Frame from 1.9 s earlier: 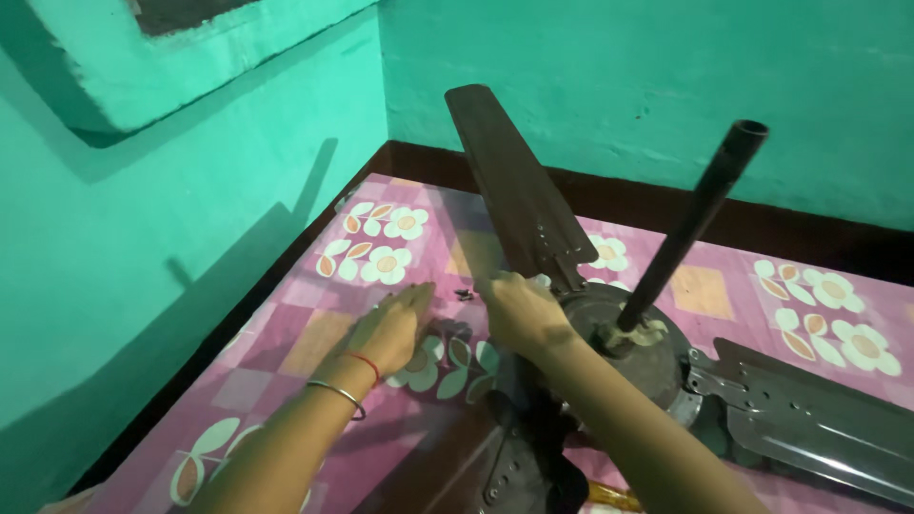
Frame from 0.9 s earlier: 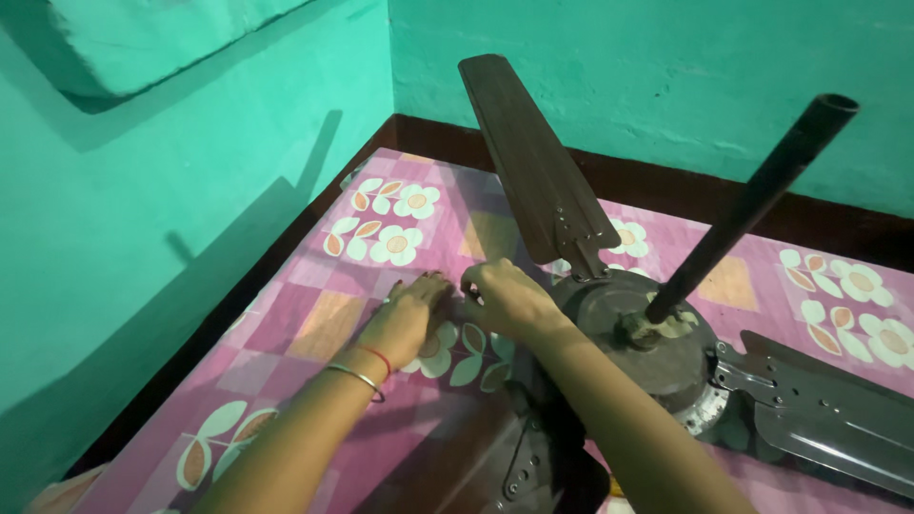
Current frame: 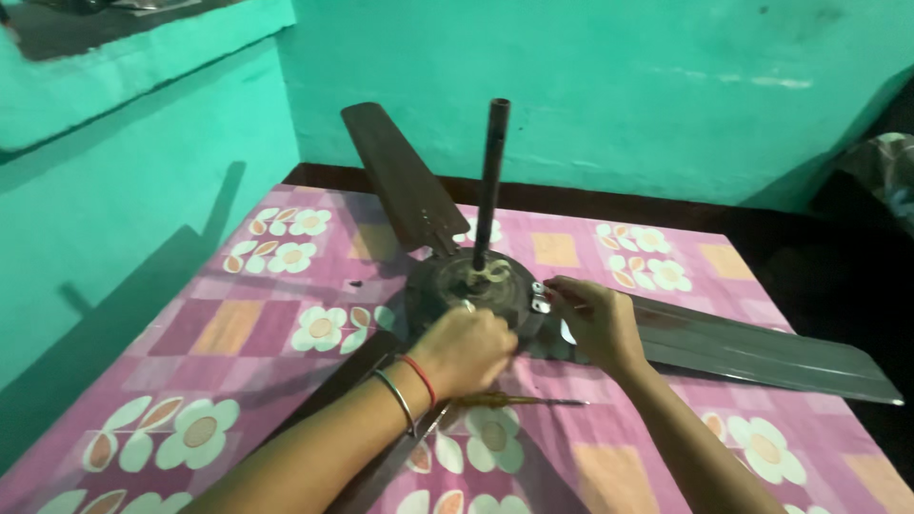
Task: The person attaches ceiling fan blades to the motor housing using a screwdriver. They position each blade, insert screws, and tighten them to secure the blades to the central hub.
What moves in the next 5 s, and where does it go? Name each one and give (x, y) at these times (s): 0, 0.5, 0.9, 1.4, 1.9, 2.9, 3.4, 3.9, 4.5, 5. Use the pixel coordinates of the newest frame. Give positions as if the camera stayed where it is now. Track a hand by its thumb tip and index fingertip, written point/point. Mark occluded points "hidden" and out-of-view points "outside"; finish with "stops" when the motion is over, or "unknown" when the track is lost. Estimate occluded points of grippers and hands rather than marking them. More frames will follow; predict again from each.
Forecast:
yellow-handled screwdriver: (511, 401) (530, 407) (535, 404) (520, 377) (487, 267) (542, 224) (557, 215) (554, 213) (557, 210) (595, 195)
left hand: (500, 358)/(493, 356) (497, 425)/(496, 409) (507, 421)/(498, 410) (512, 379)/(507, 363) (496, 262)/(478, 230) (556, 210)/(541, 174) (563, 210)/(578, 146) (562, 206)/(575, 148) (578, 200)/(580, 150) (605, 200)/(613, 153)

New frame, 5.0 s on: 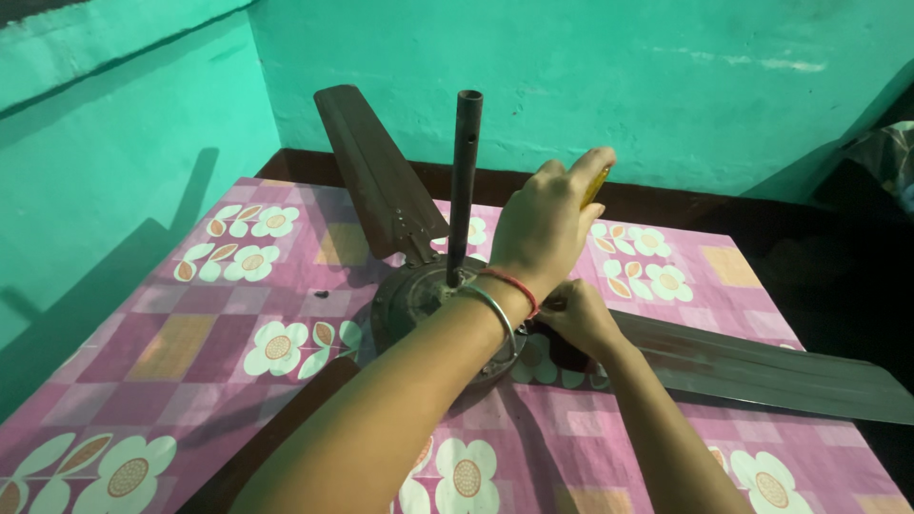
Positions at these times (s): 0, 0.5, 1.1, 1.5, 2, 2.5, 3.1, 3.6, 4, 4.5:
yellow-handled screwdriver: (586, 200) (565, 193) (577, 193) (570, 191) (569, 196) (573, 185) (561, 183) (562, 190) stops
brown metal fan blade: (731, 368) (731, 368) (731, 368) (731, 368) (731, 368) (731, 368) (731, 368) (731, 368) (718, 367) (753, 353)
left hand: (597, 209)/(608, 153) (579, 193)/(591, 131) (582, 202)/(603, 138) (582, 196)/(591, 142) (585, 197)/(587, 140) (589, 185)/(595, 143) (574, 181)/(582, 129) (576, 191)/(583, 136) stops
right hand: (533, 315)/(536, 306) (529, 309)/(532, 298) (529, 309)/(533, 302) (527, 306)/(529, 300) (527, 309)/(527, 299) (525, 307)/(526, 301) (526, 308)/(523, 298) (591, 329)/(599, 309) (670, 362)/(688, 366) (686, 345)/(692, 342)

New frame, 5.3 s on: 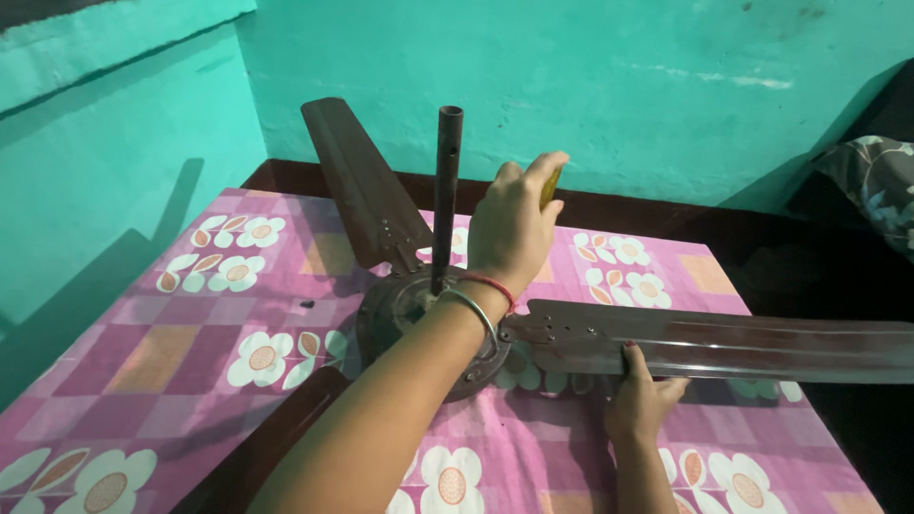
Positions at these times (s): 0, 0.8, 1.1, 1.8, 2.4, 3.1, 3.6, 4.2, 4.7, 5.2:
left hand: (557, 207)/(560, 154) (555, 194)/(559, 146) (555, 188)/(554, 146) (556, 191)/(557, 161) (560, 190)/(557, 159) (561, 185)/(559, 155) (558, 181)/(554, 157) (560, 183)/(555, 160) (556, 181)/(552, 154) (549, 181)/(552, 155)

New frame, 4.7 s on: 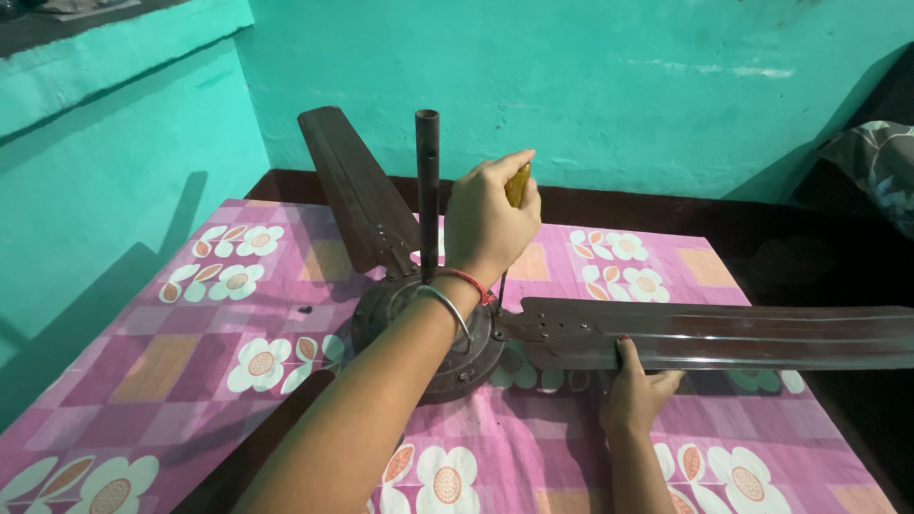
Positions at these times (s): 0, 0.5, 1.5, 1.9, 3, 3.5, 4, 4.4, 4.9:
yellow-handled screwdriver: (514, 204) (514, 205) (511, 207) (512, 207) (515, 208) (520, 204) (522, 202) (531, 200) (558, 218)
left hand: (536, 179)/(531, 152) (530, 180)/(531, 153) (527, 183)/(529, 148) (536, 187)/(532, 154) (530, 197)/(532, 152) (536, 200)/(536, 147) (533, 208)/(534, 146) (537, 208)/(545, 145) (556, 218)/(583, 162)
right hand: (624, 341)/(670, 334) (626, 341)/(671, 334) (624, 341)/(674, 335) (625, 340)/(668, 334) (625, 340)/(669, 334) (625, 337)/(670, 330) (615, 340)/(638, 338) (611, 342)/(630, 338) (615, 337)/(618, 336)

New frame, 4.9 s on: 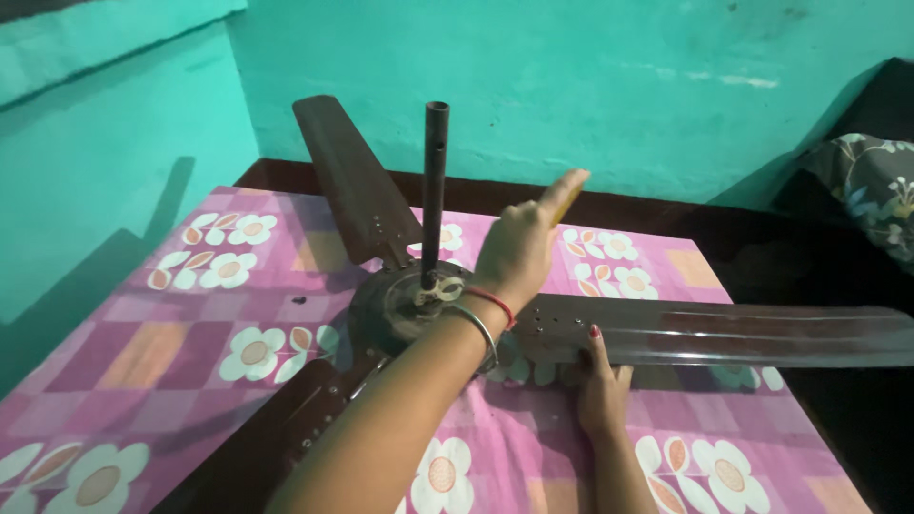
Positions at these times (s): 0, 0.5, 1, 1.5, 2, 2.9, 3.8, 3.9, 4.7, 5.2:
yellow-handled screwdriver: (554, 218) (571, 365) (505, 431) (505, 431) (505, 431) (505, 431) (505, 431) (505, 431) (505, 431) (526, 434)
brown metal fan blade: (710, 333) (705, 337) (709, 334) (690, 333) (682, 336) (693, 333) stops
small dark screw: (300, 300) (300, 300) (300, 300) (300, 300) (300, 300) hidden hidden hidden (476, 301) (496, 318)
left hand: (552, 218)/(581, 164) (570, 381)/(592, 350) (531, 390)/(526, 388) (497, 363)/(491, 328) (496, 361)/(490, 329) (312, 285)/(306, 270) (296, 342)/(277, 299) (294, 344)/(277, 295) (357, 286)/(359, 295) (514, 452)/(509, 442)
right hand: (603, 336)/(605, 335) (602, 339)/(582, 337) (581, 341)/(562, 346) (572, 335)/(562, 333) (570, 348)/(564, 345) (527, 370)/(527, 372) (300, 322)/(274, 297) (307, 326)/(295, 311) (478, 317)/(476, 300) (508, 325)/(501, 309)

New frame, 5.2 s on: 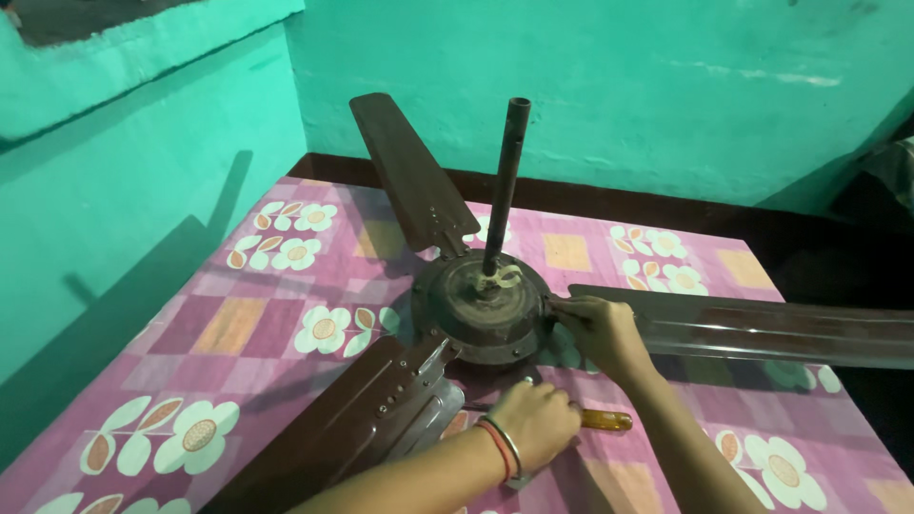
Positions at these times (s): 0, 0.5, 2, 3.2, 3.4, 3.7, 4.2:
yellow-handled screwdriver: (577, 418) (586, 408) (575, 229) (591, 218) (586, 213) (584, 209) (591, 207)
left hand: (566, 435)/(561, 425) (558, 425)/(566, 411) (584, 239)/(585, 162) (607, 216)/(623, 157) (614, 209)/(620, 164) (611, 198)/(615, 160) (617, 208)/(613, 166)

